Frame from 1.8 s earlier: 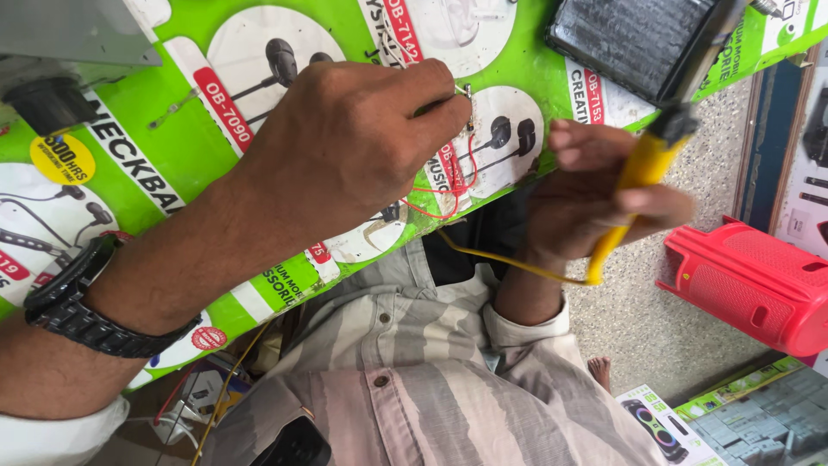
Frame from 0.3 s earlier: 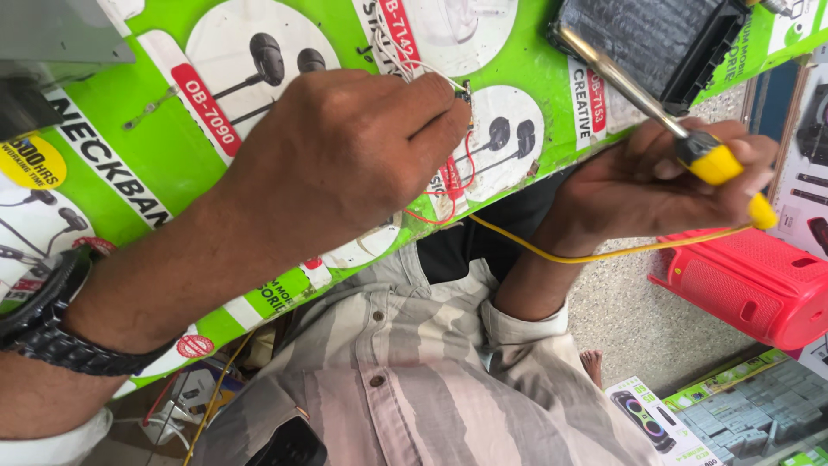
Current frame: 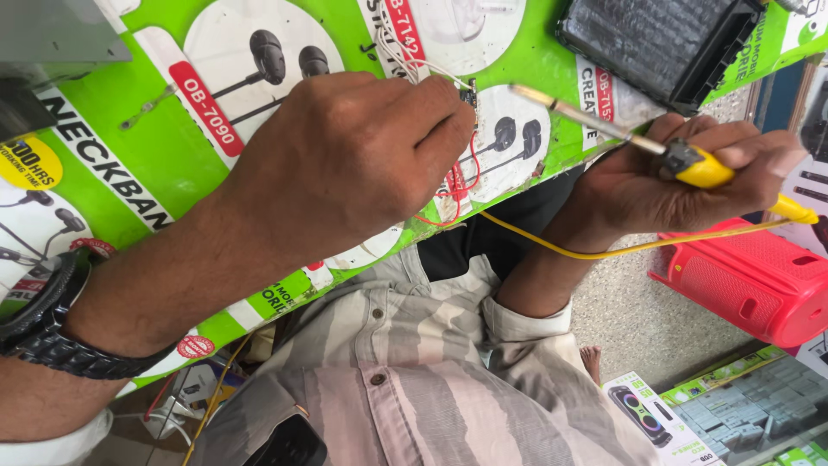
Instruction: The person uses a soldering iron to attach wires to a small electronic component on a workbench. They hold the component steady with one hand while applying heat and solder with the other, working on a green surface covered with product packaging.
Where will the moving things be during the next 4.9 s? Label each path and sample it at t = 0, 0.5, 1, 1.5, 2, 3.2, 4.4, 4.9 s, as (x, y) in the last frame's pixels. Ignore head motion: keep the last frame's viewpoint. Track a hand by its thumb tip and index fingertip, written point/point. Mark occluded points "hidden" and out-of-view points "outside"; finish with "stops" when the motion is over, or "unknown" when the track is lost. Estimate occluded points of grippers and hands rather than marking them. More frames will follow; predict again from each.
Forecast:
yellow soldering iron: (678, 158) (667, 163) (666, 160) (670, 152) (662, 151) (660, 150) (662, 147) (653, 169)
small circuit board with red and white wires: (472, 102) (462, 90) (452, 89) (451, 79) (449, 76) (449, 78) hidden hidden
left hand: (436, 137)/(440, 126) (428, 137)/(422, 128) (415, 130)/(401, 137) (415, 131)/(398, 139) (415, 137)/(396, 142) (417, 136)/(402, 141) (410, 131)/(397, 133) (413, 132)/(396, 128)
right hand: (798, 164)/(732, 164) (785, 156)/(732, 150) (775, 152)/(718, 153) (770, 132)/(720, 142) (764, 132)/(713, 150) (764, 141)/(708, 142) (764, 138)/(707, 153) (746, 169)/(706, 162)

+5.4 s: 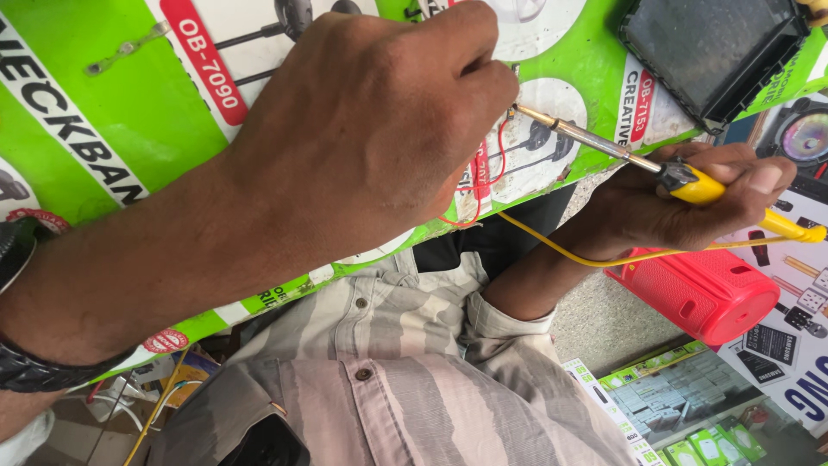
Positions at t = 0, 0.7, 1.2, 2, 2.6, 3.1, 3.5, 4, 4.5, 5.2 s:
yellow soldering iron: (674, 175) (703, 176) (688, 169) (669, 180) (684, 178) (683, 172) (680, 171) (678, 172) (687, 172) (680, 173)
left hand: (463, 127)/(451, 116) (461, 140)/(460, 117) (468, 127)/(460, 116) (470, 124)/(451, 111) (469, 124)/(462, 106) (477, 118)/(466, 102) stops
right hand: (782, 185)/(722, 172) (802, 171)/(747, 175) (801, 169)/(725, 186) (773, 196)/(716, 183) (781, 190)/(724, 180) (787, 189)/(724, 183) (787, 186)/(726, 181) (784, 188)/(725, 180) (780, 202)/(744, 178) (787, 187)/(718, 179)

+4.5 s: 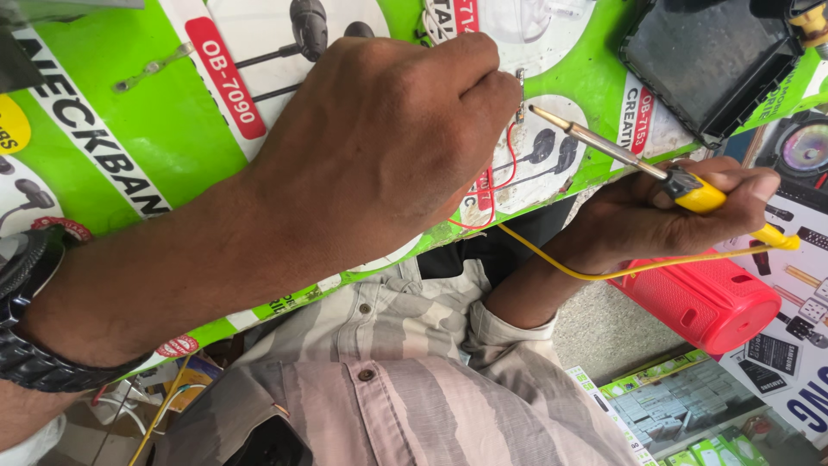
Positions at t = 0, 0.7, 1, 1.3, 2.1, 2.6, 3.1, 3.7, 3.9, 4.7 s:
small circuit board with red and white wires: (520, 96) (516, 95) (519, 93) (518, 94) (517, 91) (517, 88) (514, 86) (511, 85) stops
left hand: (476, 132)/(471, 118) (475, 133)/(468, 116) (470, 135)/(466, 114) (473, 132)/(466, 115) (479, 125)/(463, 118) (476, 130)/(461, 117) (478, 120)/(464, 109) (466, 127)/(458, 110) (463, 127)/(459, 108) (459, 126)/(455, 107)
right hand: (767, 212)/(733, 189) (775, 198)/(709, 189) (782, 199)/(715, 190) (782, 195)/(719, 192) (776, 185)/(716, 195) (777, 182)/(716, 188) (774, 172)/(712, 184) (773, 168)/(711, 185) (772, 172)/(700, 187) (779, 171)/(718, 178)

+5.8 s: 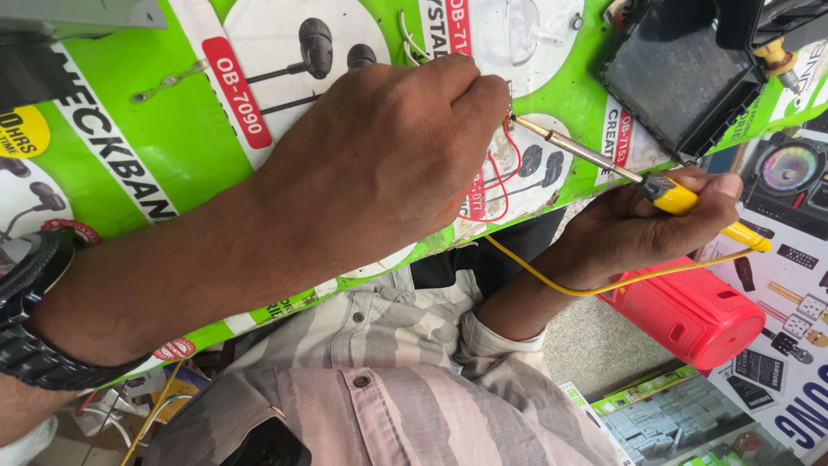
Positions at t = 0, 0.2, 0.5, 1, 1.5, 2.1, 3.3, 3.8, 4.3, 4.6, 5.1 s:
left hand: (459, 149)/(460, 129) (455, 157)/(457, 133) (461, 146)/(460, 133) (454, 150)/(457, 134) (453, 144)/(455, 129) (462, 143)/(479, 111) (465, 143)/(471, 123) stops
right hand: (740, 195)/(689, 197) (738, 197)/(692, 194) (734, 199)/(685, 197) (745, 198)/(692, 196) (743, 196)/(690, 192) (734, 208)/(704, 178) (748, 193)/(698, 188) (746, 198)/(692, 188) (747, 194)/(693, 184) stops

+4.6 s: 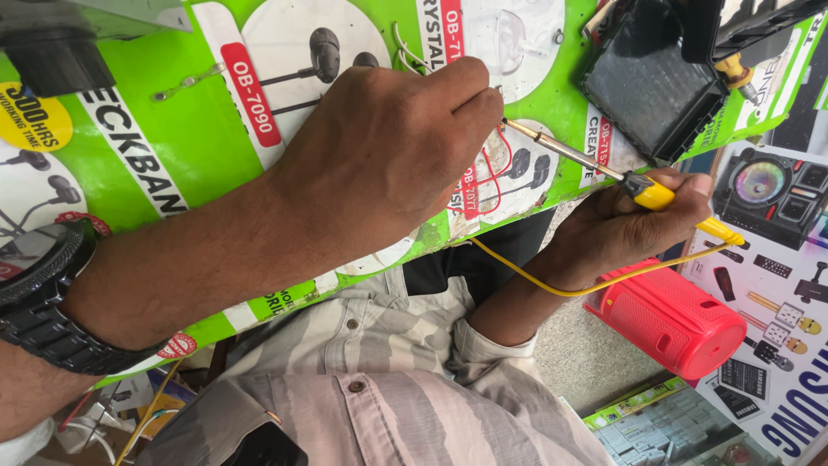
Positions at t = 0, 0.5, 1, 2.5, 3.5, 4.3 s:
left hand: (457, 147)/(468, 128) (458, 148)/(468, 126) (458, 145)/(464, 124) (473, 137)/(459, 124) (488, 144)/(461, 130) (484, 136)/(457, 130)

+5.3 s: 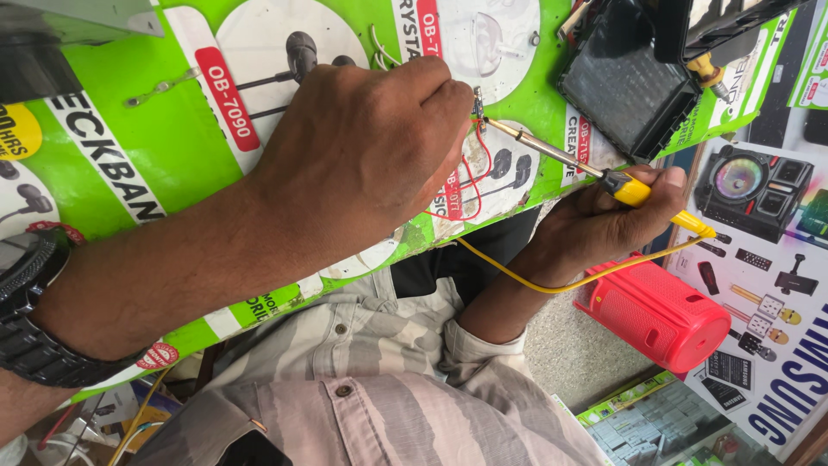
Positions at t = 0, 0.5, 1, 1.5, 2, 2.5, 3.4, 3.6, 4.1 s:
yellow soldering iron: (612, 181) (610, 181) (610, 181) (614, 183) (609, 184) (606, 186) (610, 183) (635, 192) (610, 178)
small circuit board with red and white wires: (479, 109) (479, 109) (479, 110) (483, 110) (485, 111) (488, 113) (485, 110) (487, 109) (495, 97)
left hand: (462, 136)/(434, 127) (459, 136)/(433, 130) (458, 142)/(437, 130) (461, 140)/(438, 131) (465, 139)/(444, 130) (470, 139)/(448, 130) (463, 139)/(442, 125) (466, 142)/(446, 123) (471, 133)/(452, 121)
right hand: (688, 182)/(655, 185) (688, 182)/(655, 186) (687, 183)/(651, 188) (690, 186)/(651, 191) (685, 187)/(645, 197) (687, 189)/(643, 198) (690, 186)/(650, 195) (693, 182)/(660, 193) (689, 182)/(648, 188)

